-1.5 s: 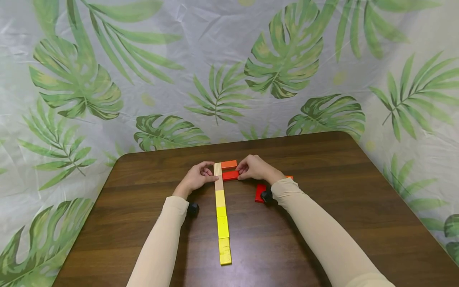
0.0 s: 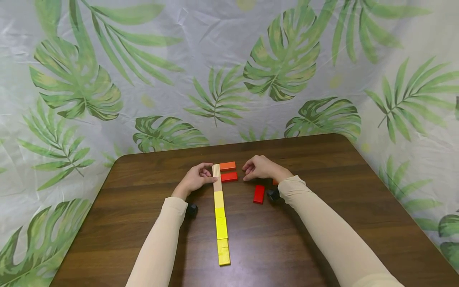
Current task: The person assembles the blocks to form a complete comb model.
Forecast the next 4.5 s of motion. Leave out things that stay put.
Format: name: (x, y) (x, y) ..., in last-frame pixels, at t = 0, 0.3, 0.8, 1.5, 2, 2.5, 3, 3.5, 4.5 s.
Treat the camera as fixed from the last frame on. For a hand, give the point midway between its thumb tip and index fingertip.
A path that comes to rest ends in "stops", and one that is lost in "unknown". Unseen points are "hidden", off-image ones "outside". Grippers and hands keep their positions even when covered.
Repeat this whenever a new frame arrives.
red wooden block: (259, 194) (259, 194) (259, 194) (259, 194) (259, 194) (256, 194) (254, 193) (252, 192) (246, 187)
left hand: (219, 171) (219, 171) (219, 172) (219, 172) (219, 172) (219, 172) (219, 171) (219, 176) (221, 182)
right hand: (246, 175) (253, 176) (263, 178) (265, 186) (264, 188) (262, 188) (261, 189) (261, 189) (255, 187)

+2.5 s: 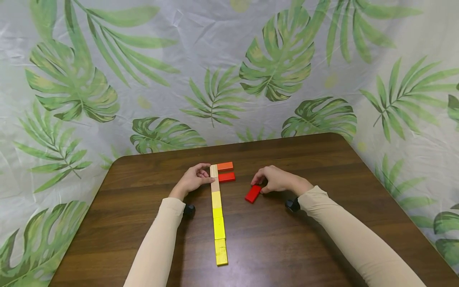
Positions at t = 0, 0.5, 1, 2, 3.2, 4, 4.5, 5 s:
red wooden block: (253, 194) (251, 193) (249, 192) (243, 187) (229, 189) stops
left hand: (217, 172) (216, 172) (216, 176) (219, 182) stops
right hand: (259, 188) (258, 188) (258, 189) (252, 187) (238, 189) stops

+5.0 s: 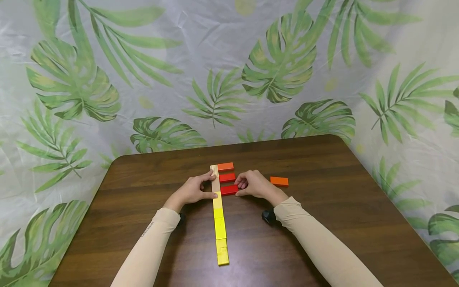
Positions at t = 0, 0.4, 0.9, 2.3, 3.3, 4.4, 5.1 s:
orange wooden block: (279, 181) (279, 181) (279, 181) (279, 181) (279, 181) (274, 181) (258, 187)

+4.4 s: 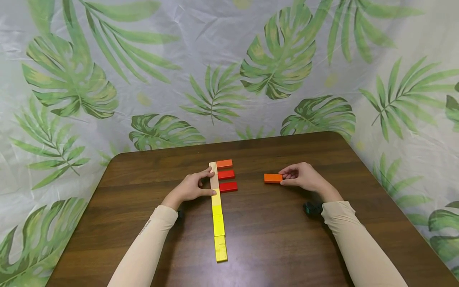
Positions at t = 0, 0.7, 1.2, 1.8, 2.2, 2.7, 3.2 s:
orange wooden block: (273, 179) (257, 185) (248, 190) (239, 195) (234, 199) (231, 200) (230, 200)
right hand: (283, 179) (267, 185) (258, 190) (250, 195) (244, 199) (241, 199) (241, 200)

